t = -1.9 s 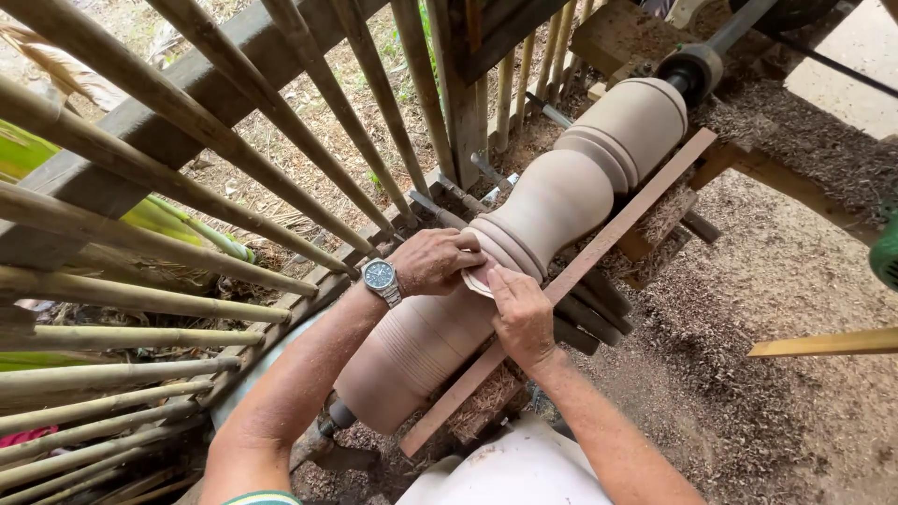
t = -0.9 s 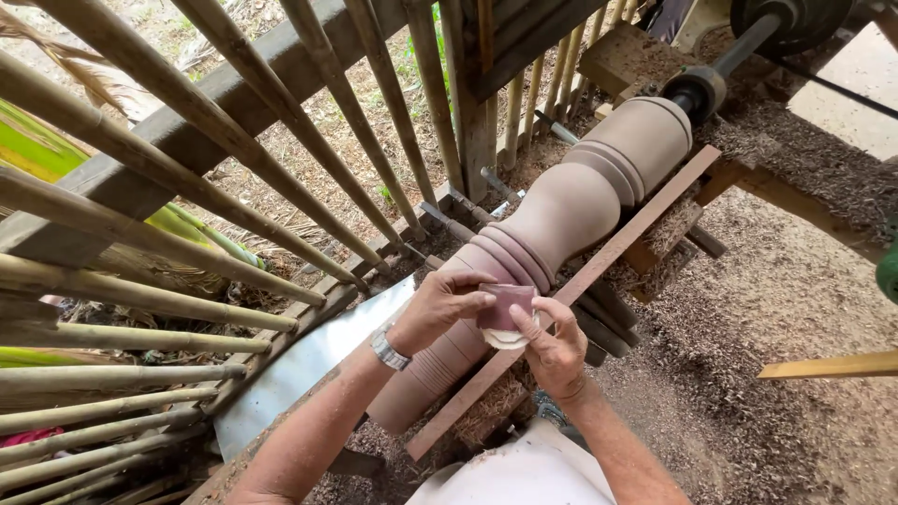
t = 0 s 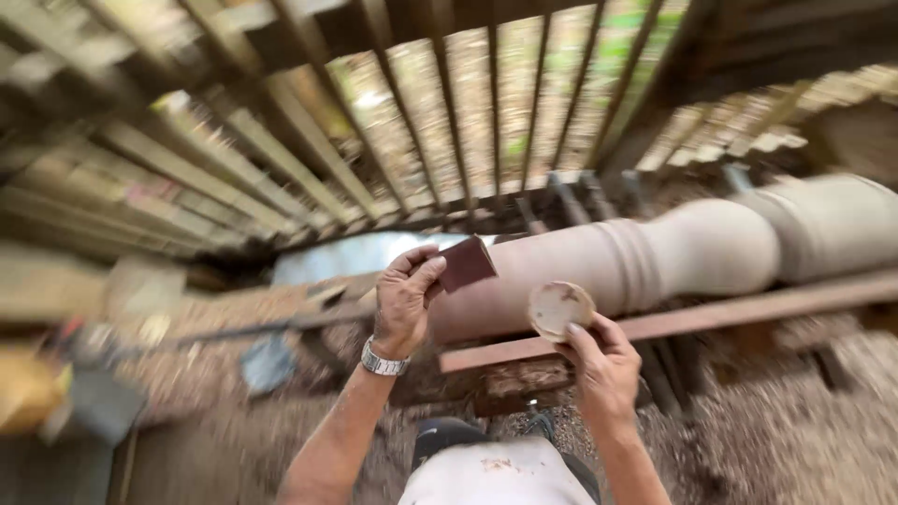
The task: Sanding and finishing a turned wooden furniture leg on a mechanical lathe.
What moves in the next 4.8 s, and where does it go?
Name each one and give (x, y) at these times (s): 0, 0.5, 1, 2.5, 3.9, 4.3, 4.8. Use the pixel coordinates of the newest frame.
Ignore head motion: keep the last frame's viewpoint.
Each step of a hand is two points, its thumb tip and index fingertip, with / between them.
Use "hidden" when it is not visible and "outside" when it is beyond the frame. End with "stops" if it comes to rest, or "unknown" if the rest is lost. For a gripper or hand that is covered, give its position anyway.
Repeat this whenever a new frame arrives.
folded reddish-brown sandpaper: (464, 264) (298, 421) (235, 491) (587, 307) (621, 234) (623, 260) (630, 257)
round white pad: (560, 310) (366, 437) (244, 412) (295, 352) hidden hidden hidden
left hand: (435, 263)/(435, 248) (278, 433)/(271, 423) outside/(208, 497) (566, 300)/(562, 294) (601, 234)/(610, 219) (606, 258)/(611, 242) (601, 256)/(616, 237)
right hand: (575, 325)/(575, 309) (398, 428)/(400, 411) (291, 414)/(303, 397) (589, 321)/(583, 312) (612, 244)/(628, 258) (617, 269)/(627, 278) (610, 267)/(629, 276)

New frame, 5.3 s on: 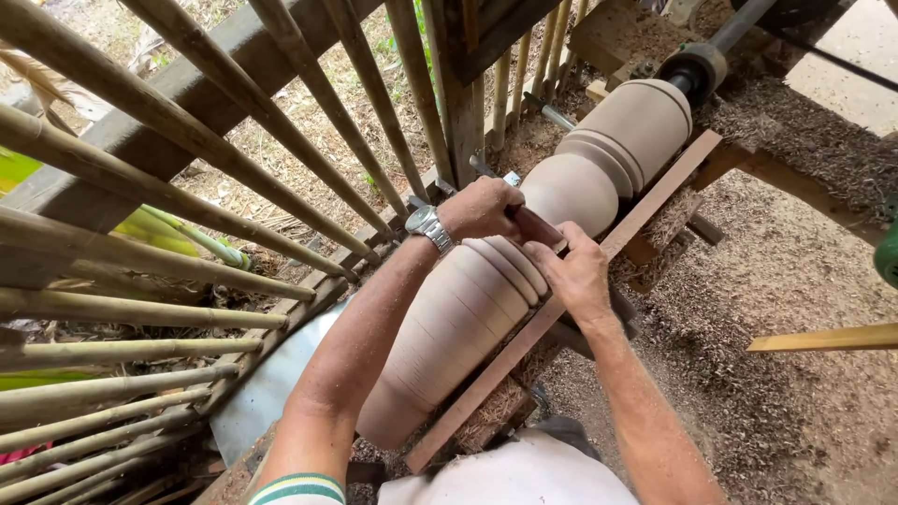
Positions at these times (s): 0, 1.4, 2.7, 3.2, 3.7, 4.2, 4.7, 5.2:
folded reddish-brown sandpaper: (536, 227) (540, 235) (526, 244) (531, 248) (524, 267) (526, 272) (524, 269) (514, 267)
left hand: (518, 238)/(513, 218) (520, 243)/(510, 226) (514, 244)/(503, 228) (512, 254)/(502, 233) (518, 251)/(518, 252) (499, 272)/(524, 261) (496, 270)/(522, 259) (491, 271)/(509, 261)
right hand: (527, 246)/(545, 245) (528, 254)/(547, 256) (525, 258)/(543, 267) (526, 263)/(548, 270) (541, 271)/(534, 254) (536, 285)/(534, 264) (533, 287)/(532, 265) (526, 283)/(523, 263)

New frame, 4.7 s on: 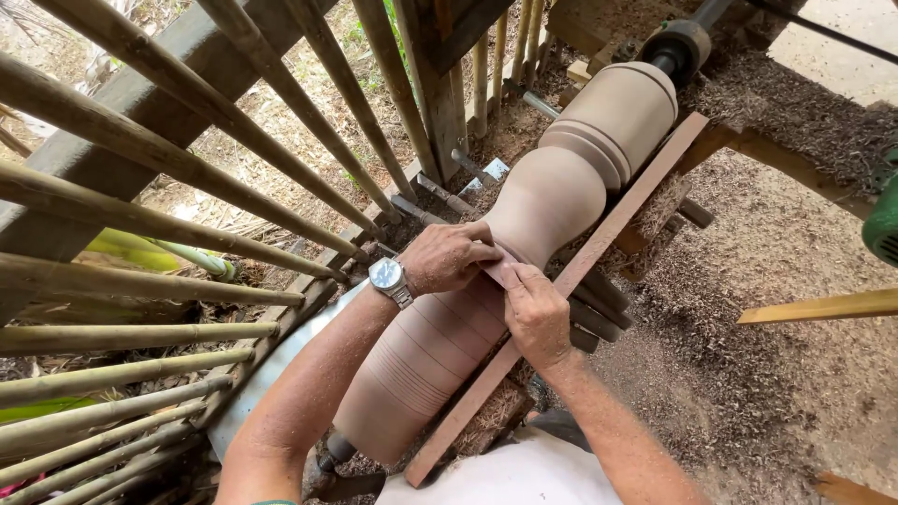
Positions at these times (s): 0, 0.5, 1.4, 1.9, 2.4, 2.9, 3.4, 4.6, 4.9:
folded reddish-brown sandpaper: (501, 267) (492, 266) (500, 262) (492, 255) (501, 262) (490, 252) (496, 274) (494, 249) (497, 242)
left hand: (473, 269)/(499, 257) (469, 271)/(486, 259) (481, 269)/(502, 254) (471, 272)/(493, 252) (485, 256)/(498, 250) (477, 259)/(492, 247) (478, 276)/(496, 263) (476, 247)/(476, 242) (483, 243)/(474, 232)
right hand: (512, 285)/(509, 263) (504, 282)/(500, 261) (516, 287)/(501, 263) (514, 288)/(495, 261) (524, 278)/(512, 256) (517, 279)/(498, 250) (522, 295)/(504, 267) (511, 261)/(505, 242) (506, 257)/(509, 250)

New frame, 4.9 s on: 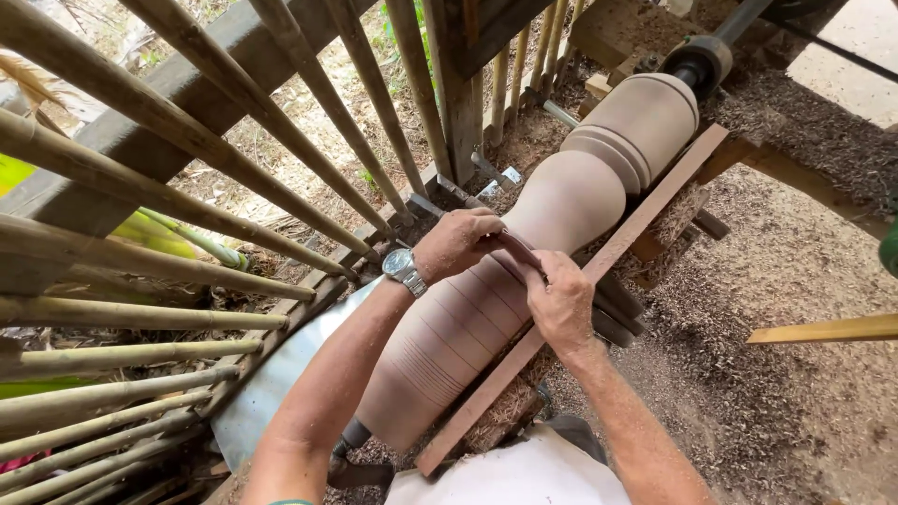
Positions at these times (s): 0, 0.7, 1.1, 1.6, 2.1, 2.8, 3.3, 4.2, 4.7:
folded reddish-brown sandpaper: (518, 250) (520, 249) (520, 251) (531, 251) (527, 243) (530, 244) (518, 274) stops
left hand: (503, 251)/(494, 239) (504, 250)/(500, 239) (511, 246)/(499, 234) (513, 254)/(507, 237) (509, 246)/(501, 231) (515, 252)/(503, 234) (502, 266)/(501, 259) (498, 251)/(499, 243) (498, 265)/(499, 257)
right hand: (526, 265)/(529, 259) (524, 262)/(538, 261) (521, 256)/(532, 257) (528, 266)/(546, 268) (526, 256)/(543, 258) (519, 258)/(546, 261) (524, 281)/(529, 279) (525, 270)/(519, 260) (523, 275)/(527, 277)

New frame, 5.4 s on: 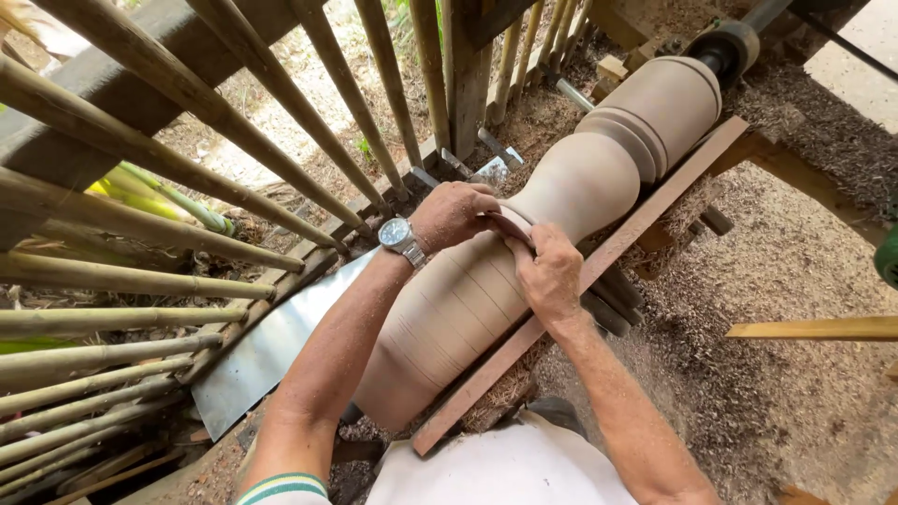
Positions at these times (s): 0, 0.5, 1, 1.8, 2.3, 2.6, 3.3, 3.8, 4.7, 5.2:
folded reddish-brown sandpaper: (509, 230) (523, 250) (516, 242) (529, 238) (541, 231) (546, 231) (530, 240) (528, 228) (521, 293) (515, 294)
left hand: (496, 227)/(498, 219) (506, 245)/(504, 234) (497, 240)/(496, 225) (512, 240)/(506, 227) (521, 240)/(518, 225) (527, 238)/(520, 227) (512, 246)/(515, 229) (512, 241)/(500, 227) (496, 284)/(518, 276) (488, 293)/(516, 282)
right hand: (515, 238)/(523, 241) (528, 256)/(537, 258) (517, 250)/(527, 251) (525, 252)/(537, 259) (536, 245)/(553, 251) (537, 244)/(552, 251) (520, 255)/(549, 270) (520, 246)/(552, 258) (539, 311)/(534, 278) (530, 319)/(528, 282)

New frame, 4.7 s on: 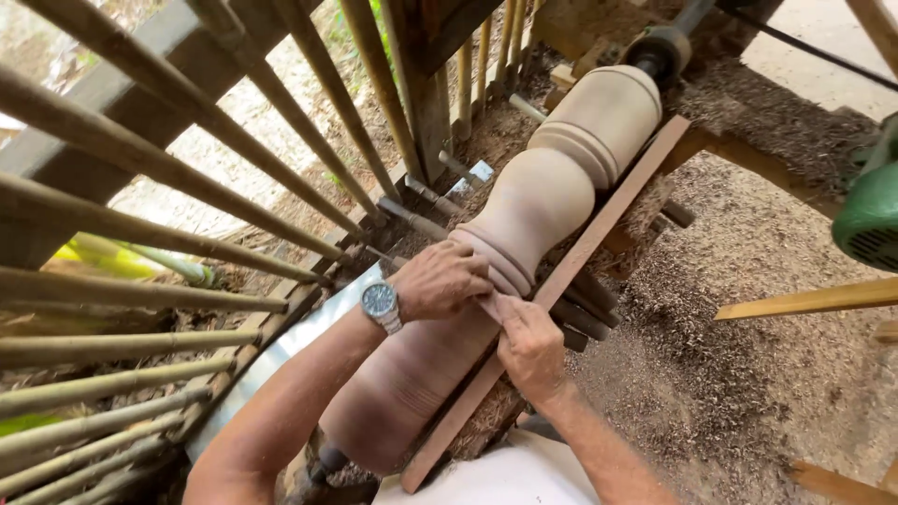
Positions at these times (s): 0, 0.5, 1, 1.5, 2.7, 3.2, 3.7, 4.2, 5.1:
folded reddish-brown sandpaper: (492, 304) (487, 306) (479, 302) (474, 294) (473, 286) (464, 282) (454, 280) (442, 282) (564, 295)
left hand: (467, 298)/(488, 288) (460, 308)/(486, 294) (455, 303)/(479, 289) (450, 300)/(475, 279) (461, 291)/(476, 276) (454, 289)/(471, 269) (441, 287)/(464, 265) (434, 285)/(451, 263) (448, 258)/(427, 250)
right hand: (512, 320)/(501, 289) (505, 329)/(496, 294) (501, 325)/(490, 289) (496, 317)/(482, 282) (501, 314)/(481, 284) (496, 312)/(472, 280) (486, 310)/(460, 280) (473, 309)/(446, 280) (575, 306)/(583, 282)

